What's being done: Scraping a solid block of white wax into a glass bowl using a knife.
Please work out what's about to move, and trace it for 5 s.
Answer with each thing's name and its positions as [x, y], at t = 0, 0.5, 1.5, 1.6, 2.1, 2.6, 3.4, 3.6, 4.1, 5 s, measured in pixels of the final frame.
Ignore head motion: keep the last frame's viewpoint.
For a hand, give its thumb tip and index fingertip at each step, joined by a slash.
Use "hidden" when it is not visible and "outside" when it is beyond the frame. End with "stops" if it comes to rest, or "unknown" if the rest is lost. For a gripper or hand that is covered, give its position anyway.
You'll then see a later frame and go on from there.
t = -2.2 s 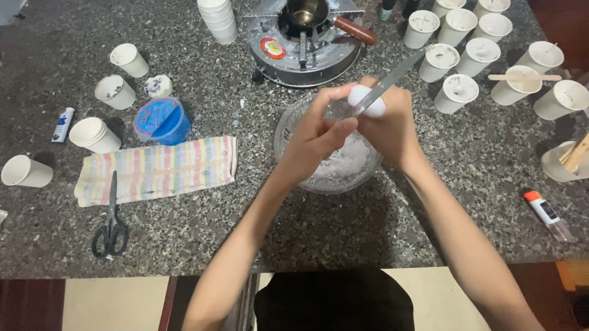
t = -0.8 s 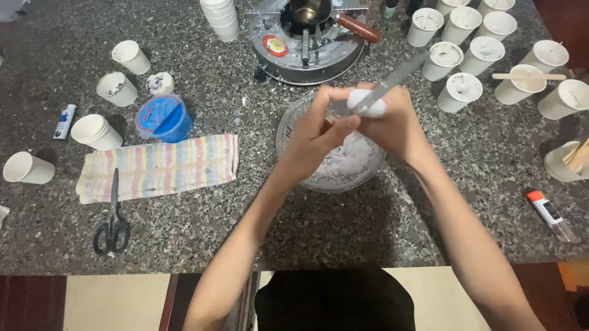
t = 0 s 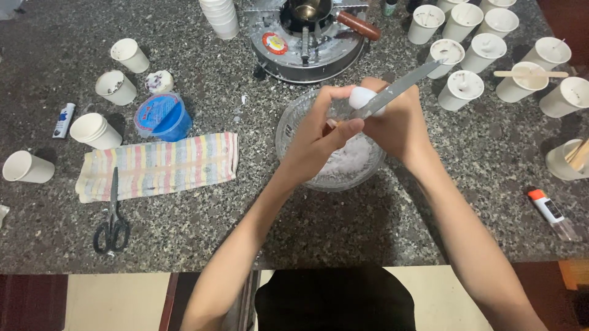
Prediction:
knife with orange handle: [372, 107] [351, 90] [364, 98] [358, 95] [373, 104] [367, 99] [369, 102] [352, 92] [372, 105] [374, 106]
white wax block: [366, 101] [355, 113] [362, 109] [357, 112] [369, 99] [366, 103] [368, 101] [359, 109] [369, 101] [368, 102]
left hand: [360, 119]/[358, 94] [342, 104]/[345, 98] [354, 112]/[355, 98] [350, 109]/[350, 100] [361, 120]/[360, 87] [356, 116]/[356, 94] [357, 117]/[361, 91] [345, 107]/[350, 96] [361, 121]/[363, 86] [363, 120]/[366, 83]
right hand: [359, 104]/[371, 112] [351, 107]/[366, 119] [351, 112]/[361, 101] [353, 114]/[362, 110] [339, 106]/[361, 112] [345, 105]/[364, 109] [345, 108]/[362, 107] [333, 108]/[351, 115] [361, 102]/[375, 108] [366, 111]/[373, 104]

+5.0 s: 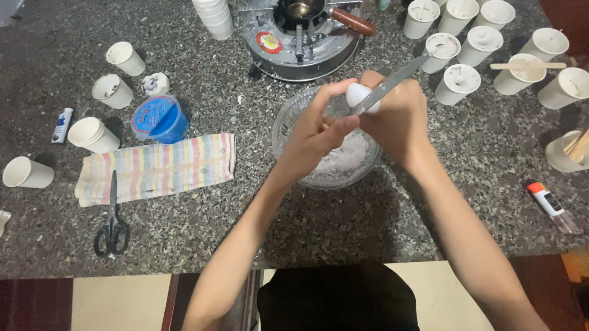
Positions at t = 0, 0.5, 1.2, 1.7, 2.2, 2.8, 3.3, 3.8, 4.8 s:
knife with orange handle: [367, 102] [358, 96] [346, 88] [361, 96] [358, 95] [367, 102] [364, 102] [356, 94] [364, 112]
white wax block: [364, 98] [359, 105] [351, 112] [369, 93] [365, 101] [371, 96] [367, 101] [360, 108] [366, 109]
left hand: [357, 116]/[359, 80] [349, 111]/[353, 92] [338, 102]/[340, 99] [352, 111]/[357, 82] [348, 109]/[353, 94] [356, 119]/[357, 91] [352, 115]/[356, 95] [347, 108]/[345, 102] [357, 124]/[367, 88]
right hand: [361, 108]/[368, 100] [354, 114]/[360, 97] [343, 104]/[358, 115] [345, 115]/[360, 102] [336, 118]/[354, 106] [350, 113]/[368, 106] [347, 113]/[366, 108] [333, 117]/[355, 105] [334, 142]/[354, 142]

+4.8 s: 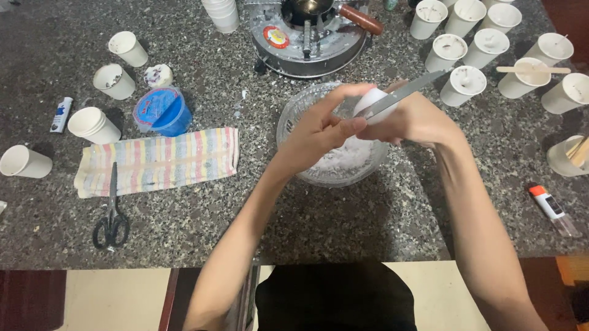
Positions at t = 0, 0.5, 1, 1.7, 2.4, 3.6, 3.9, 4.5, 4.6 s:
knife with orange handle: [374, 109] [373, 99] [358, 87] [376, 108] [358, 88] [376, 108] [379, 112] [377, 107] [374, 103]
white wax block: [375, 106] [369, 107] [366, 103] [379, 105] [365, 106] [382, 100] [382, 111] [377, 120] [373, 124]
left hand: [367, 120]/[377, 85] [364, 112]/[368, 88] [349, 101]/[359, 85] [369, 117]/[382, 81] [348, 101]/[358, 88] [367, 116]/[382, 84] [368, 124]/[377, 98] [366, 120]/[368, 110] [366, 113]/[368, 110]
right hand: [342, 138]/[361, 138] [340, 133]/[357, 122] [340, 110]/[356, 109] [339, 137]/[355, 137] [332, 114]/[347, 111] [347, 132]/[362, 133] [361, 152]/[381, 153] [366, 151]/[375, 144] [361, 152]/[366, 144]

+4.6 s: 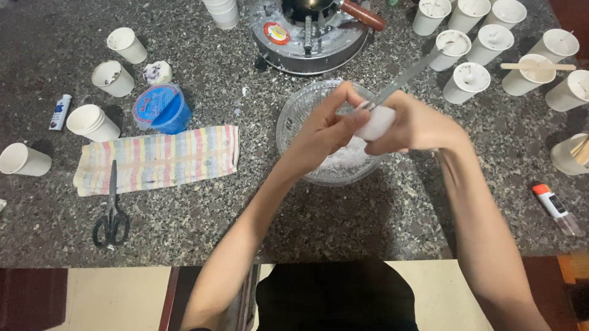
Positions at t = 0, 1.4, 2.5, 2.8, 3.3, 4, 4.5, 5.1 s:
knife with orange handle: [376, 100] [332, 79] [353, 84] [362, 92] [365, 96] [371, 96] stops
white wax block: [375, 121] [389, 84] [370, 85] [371, 91] [374, 91] [381, 89] stops
left hand: [368, 111]/[371, 107] [332, 81]/[353, 89] [347, 93]/[353, 58] [354, 114]/[353, 66] [360, 116]/[359, 69] [366, 114]/[369, 72] [361, 115]/[366, 68] [363, 111]/[368, 67]
right hand: [362, 149]/[368, 142] [385, 65]/[361, 79] [369, 95]/[356, 76] [349, 112]/[361, 91] [346, 105]/[356, 94] [355, 95]/[368, 95] [352, 100]/[367, 93] [361, 96]/[373, 94]

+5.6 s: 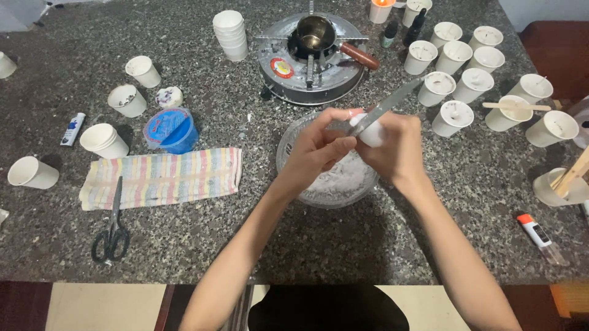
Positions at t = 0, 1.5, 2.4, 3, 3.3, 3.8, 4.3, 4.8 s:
knife with orange handle: [363, 124] [371, 133] [369, 130] [366, 127] [362, 125] [361, 125] [358, 120] [362, 124]
left hand: [354, 140]/[357, 117] [361, 148]/[365, 108] [360, 146]/[362, 110] [357, 141]/[358, 114] [354, 139]/[355, 116] [352, 139]/[356, 119] stops
right hand: [348, 135]/[360, 131] [359, 131]/[367, 130] [356, 132]/[364, 130] [356, 137]/[363, 128] [354, 140]/[365, 130] [345, 136]/[353, 134] [342, 140]/[354, 142] [341, 144]/[346, 139]

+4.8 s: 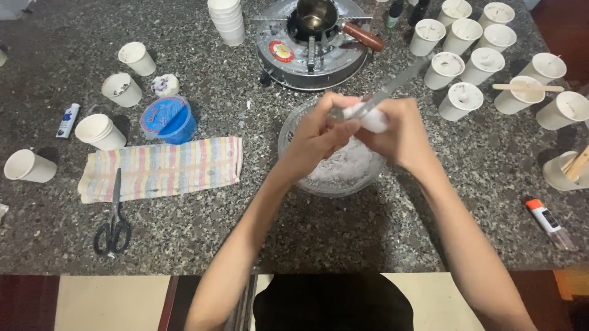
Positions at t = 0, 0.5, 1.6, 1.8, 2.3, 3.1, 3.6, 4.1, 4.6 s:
knife with orange handle: [366, 108] [374, 116] [375, 119] [377, 124] [375, 118] [372, 113] [367, 108] [365, 104] [374, 113]
left hand: [357, 123]/[357, 105] [364, 129]/[366, 96] [365, 132]/[367, 102] [367, 135]/[372, 98] [365, 129]/[372, 97] [362, 127]/[364, 104] [358, 123]/[362, 105] [356, 119]/[356, 111] [365, 127]/[367, 93]
right hand: [344, 130]/[350, 125] [371, 120]/[379, 114] [362, 125]/[377, 113] [372, 121]/[379, 118] [371, 121]/[381, 117] [357, 123]/[368, 112] [345, 124]/[355, 120] [346, 130]/[367, 132] [347, 117]/[359, 127]

